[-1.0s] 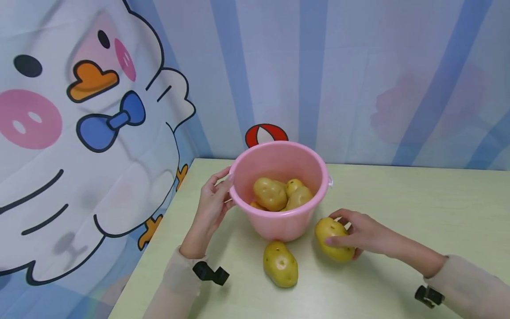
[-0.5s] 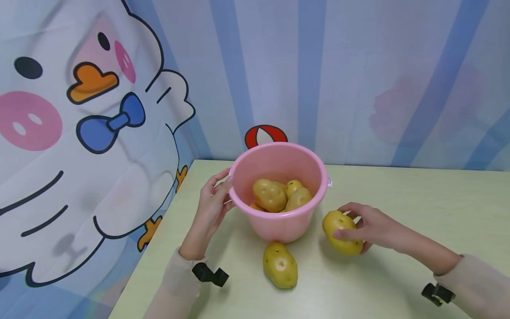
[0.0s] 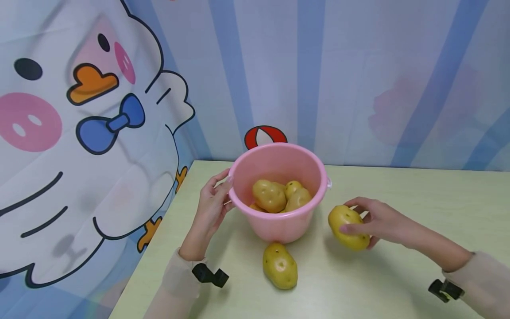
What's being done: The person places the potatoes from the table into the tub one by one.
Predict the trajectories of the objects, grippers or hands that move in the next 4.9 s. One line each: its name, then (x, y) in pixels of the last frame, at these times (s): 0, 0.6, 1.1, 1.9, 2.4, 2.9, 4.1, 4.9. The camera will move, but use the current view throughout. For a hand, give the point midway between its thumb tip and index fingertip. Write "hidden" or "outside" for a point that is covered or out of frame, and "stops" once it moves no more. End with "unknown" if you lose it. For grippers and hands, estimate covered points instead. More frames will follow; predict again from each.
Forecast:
yellow potato: (349, 228) (360, 209) (363, 196) (347, 174) (330, 167) (314, 159) (271, 208) (271, 208)
right hand: (333, 213) (344, 197) (347, 185) (332, 167) (317, 158) (305, 149) (311, 169) (322, 188)

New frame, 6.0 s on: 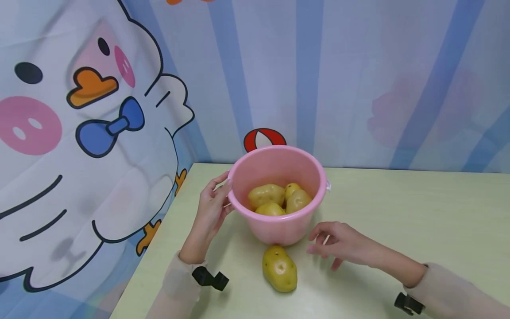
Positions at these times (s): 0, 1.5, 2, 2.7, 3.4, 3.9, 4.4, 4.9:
yellow potato: (280, 269) (279, 269) (279, 269) (280, 270) (290, 269) (301, 264) (311, 260) (324, 256)
right hand: (303, 238) (275, 256) (273, 256) (272, 256) (279, 255) (292, 251) (301, 246) (313, 243)

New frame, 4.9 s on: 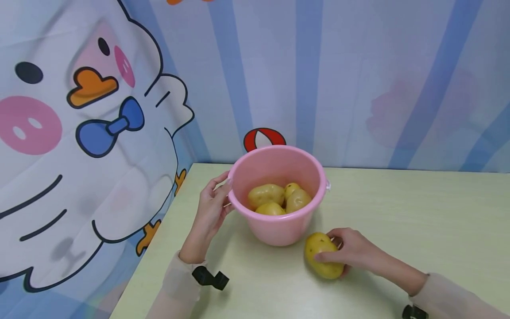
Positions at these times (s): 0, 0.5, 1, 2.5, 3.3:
yellow potato: (324, 255) (336, 248) (346, 238) (364, 196) (352, 172)
right hand: (313, 243) (324, 236) (333, 226) (351, 189) (341, 165)

